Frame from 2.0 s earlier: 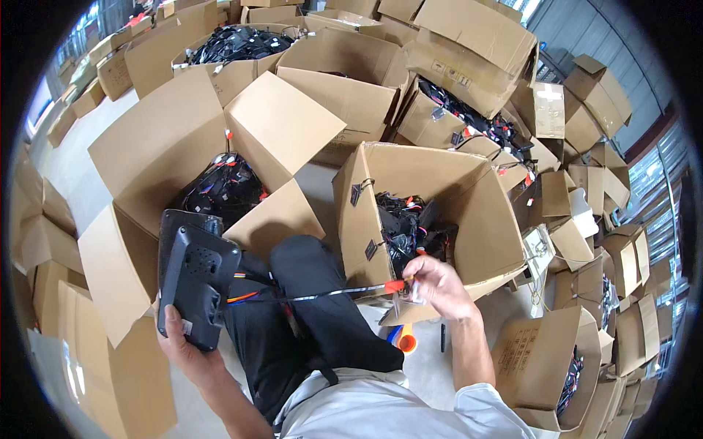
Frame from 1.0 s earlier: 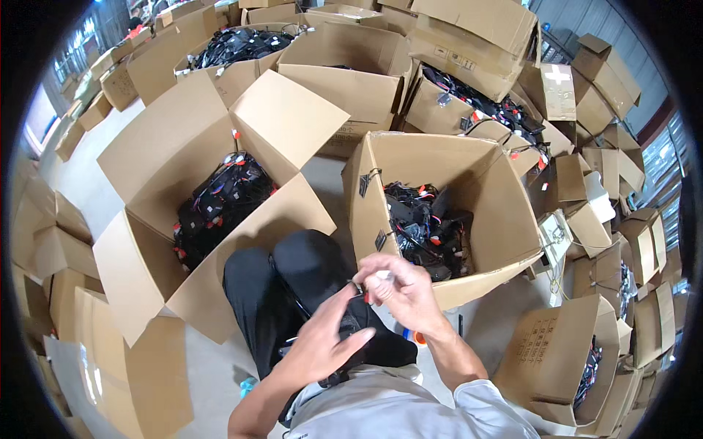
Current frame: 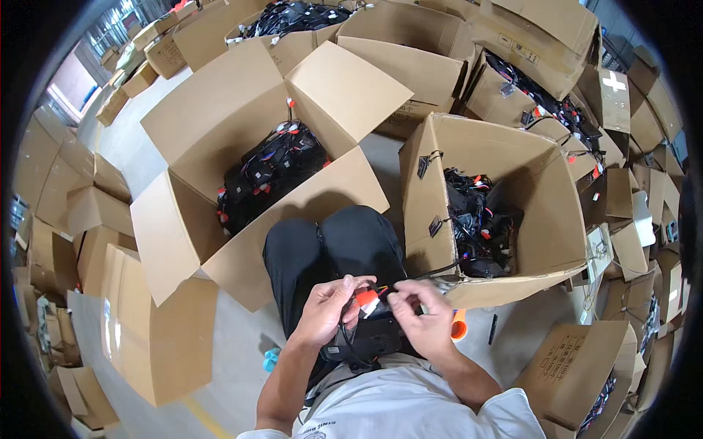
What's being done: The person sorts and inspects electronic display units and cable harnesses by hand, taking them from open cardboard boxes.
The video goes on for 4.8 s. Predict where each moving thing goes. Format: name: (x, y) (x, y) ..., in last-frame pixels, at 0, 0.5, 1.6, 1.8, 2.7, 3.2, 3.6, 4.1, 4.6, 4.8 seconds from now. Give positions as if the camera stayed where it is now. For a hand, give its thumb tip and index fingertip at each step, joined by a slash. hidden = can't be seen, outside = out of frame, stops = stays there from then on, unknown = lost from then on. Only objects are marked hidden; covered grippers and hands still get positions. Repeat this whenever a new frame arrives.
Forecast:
left hand: (349, 275)/(373, 283) (367, 289)/(374, 290) (384, 291)/(385, 290) (380, 280)/(381, 284) (374, 280)/(378, 286) (381, 278)/(385, 284) (377, 289)/(379, 287) (370, 308)/(372, 296) (371, 328)/(378, 316) (307, 304)/(308, 303)
right hand: (391, 301)/(396, 285) (388, 298)/(389, 290) (420, 284)/(421, 282) (414, 291)/(415, 289) (389, 306)/(407, 266) (382, 307)/(390, 306) (393, 320)/(391, 330) (384, 309)/(384, 331) (380, 321)/(384, 325) (393, 320)/(408, 288)

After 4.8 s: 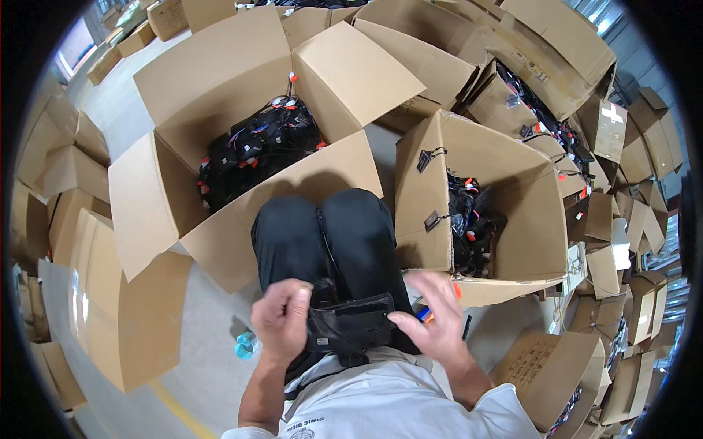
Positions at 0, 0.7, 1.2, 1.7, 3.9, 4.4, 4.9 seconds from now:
pair of black display units with cables: (349, 326) (343, 337) (358, 266) (353, 226) hidden hidden hidden
black display unit with cable harness: hidden hidden hidden hidden (440, 203) (494, 171) (525, 132)
film-covered black display unit with cable: hidden hidden hidden hidden (468, 226) (506, 207) (583, 131)
left hand: (301, 290)/(302, 289) (300, 334)/(293, 329) (322, 286)/(299, 203) (340, 222)/(308, 164) (188, 162)/(190, 169) (304, 116)/(304, 113) (496, 151)/(496, 125)
right hand: (392, 312)/(411, 281) (372, 351)/(378, 317) (407, 291)/(423, 222) (390, 250)/(388, 195) (451, 241)/(453, 223) (509, 205)/(510, 192) (582, 146)/(586, 119)

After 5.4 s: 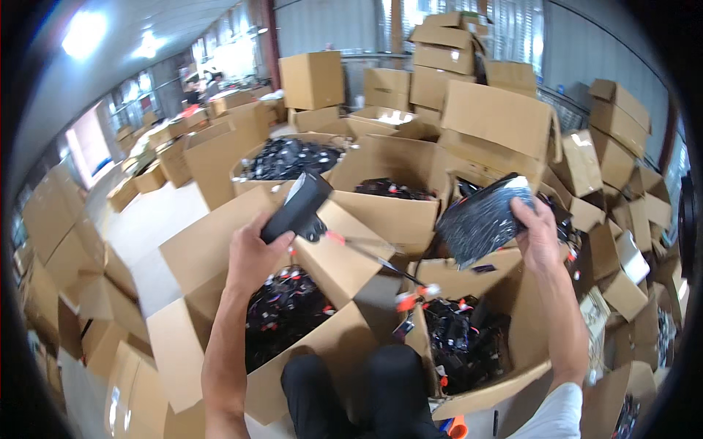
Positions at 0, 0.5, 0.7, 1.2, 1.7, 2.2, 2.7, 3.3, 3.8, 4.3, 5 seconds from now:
black display unit with cable harness: (298, 207) (296, 265) (291, 270) (319, 333) (269, 311) (260, 259) (257, 364) (244, 354) hidden hidden hidden
film-covered black display unit with cable: (485, 222) (345, 212) (275, 255) (327, 316) (280, 299) (261, 258) (258, 367) hidden hidden hidden hidden
black display unit with mounting bracket: hidden hidden hidden hidden hidden hidden hidden hidden (471, 306) (478, 317) (468, 282)
left hand: (291, 237)/(279, 222) (282, 291)/(283, 268) (281, 294)/(276, 277) (320, 338)/(317, 311) (258, 315)/(262, 300) (215, 303)/(214, 299) (224, 312)/(224, 300) (225, 317)/(222, 309) (222, 325)/(222, 321) (248, 327)/(250, 322) (429, 272)/(454, 230)
right hand: (515, 204)/(508, 196) (363, 237)/(354, 228) (317, 287)/(307, 273) (357, 302)/(352, 278) (276, 302)/(292, 253) (280, 255)/(289, 251) (260, 377)/(263, 370) (250, 353)/(263, 349) (471, 300)/(472, 305) (462, 334)/(468, 338) (488, 241)/(476, 249)

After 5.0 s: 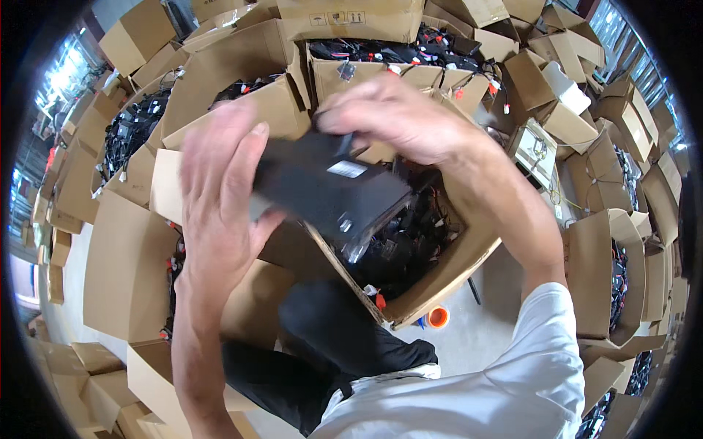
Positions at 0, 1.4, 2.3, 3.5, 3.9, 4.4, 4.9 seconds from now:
black display unit with mounting bracket: (330, 189) (169, 269) (111, 365) (226, 325) hidden hidden hidden
black display unit with cable harness: hidden (423, 98) (99, 355) (228, 325) hidden hidden hidden
left hand: (266, 199)/(247, 129) (185, 304)/(175, 296) (137, 398)/(105, 354) (178, 327)/(174, 322) (227, 335)/(221, 331) (189, 347)/(186, 342) (189, 384)/(187, 377)
right hand: (334, 109)/(327, 129) (466, 86)/(446, 98) (125, 373)/(93, 328) (226, 332)/(236, 324) (217, 327)/(221, 314) (432, 189)/(445, 188) (440, 233)/(446, 225)

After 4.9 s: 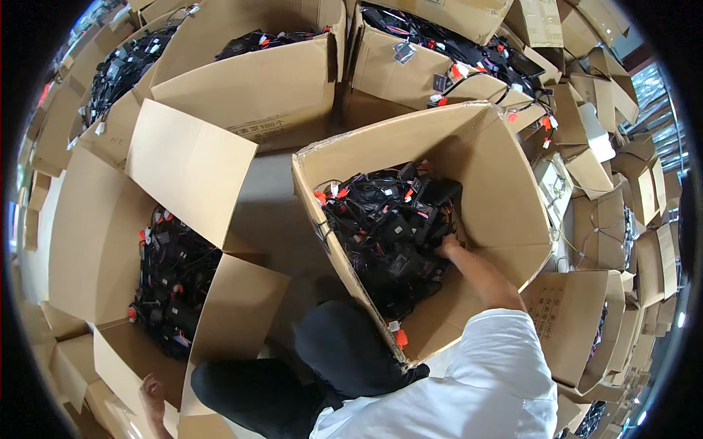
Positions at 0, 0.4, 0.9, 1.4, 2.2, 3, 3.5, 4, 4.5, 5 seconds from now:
black display unit with cable harness: hidden (445, 223) (411, 116) (202, 414) (243, 362) (164, 336) (194, 356) (151, 360) (176, 292) (198, 296)
film-covered black display unit with cable: hidden (445, 250) (532, 218) outside (224, 302) (175, 354) (214, 370) (148, 360) (177, 295) (200, 298)
left hand: (156, 384)/(153, 375) (149, 352)/(145, 342) (300, 295)/(286, 253) (303, 338)/(216, 348) (246, 346)/(220, 328) (133, 348)/(138, 335) (166, 361)/(169, 337) (139, 363)/(154, 317) (163, 322)/(165, 329) (204, 342)/(174, 323)
right hand: (432, 245)/(439, 237) (476, 220)/(475, 217) (644, 196)/(661, 194) outside (172, 376)/(114, 330) (156, 312)/(141, 297) (170, 350)/(147, 331) (154, 416)/(143, 360) (177, 293)/(181, 287) (194, 299)/(199, 290)

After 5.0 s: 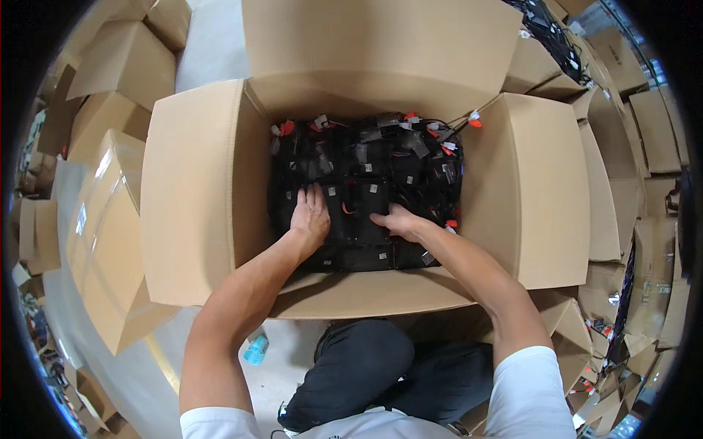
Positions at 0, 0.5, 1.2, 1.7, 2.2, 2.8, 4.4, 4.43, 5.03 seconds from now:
black display unit with white label and cable: hidden hidden (488, 356) (590, 412) (598, 339) (524, 316) (528, 374) (524, 385) (585, 154)
small bagged tags on a cord: hidden hidden hidden (613, 400) hidden (632, 350) hidden hidden hidden
left hand: (318, 238)/(319, 192) (302, 223)/(314, 184) (291, 242)/(297, 207) (524, 385)/(565, 366) (594, 357)/(606, 331) (521, 316)/(535, 307) (510, 400)/(520, 349) (506, 411)/(522, 360) (457, 238)/(456, 224)
right hand: (371, 211)/(373, 206) (558, 301)/(540, 273) (491, 354)/(493, 357) (598, 422)/(593, 412) unknown

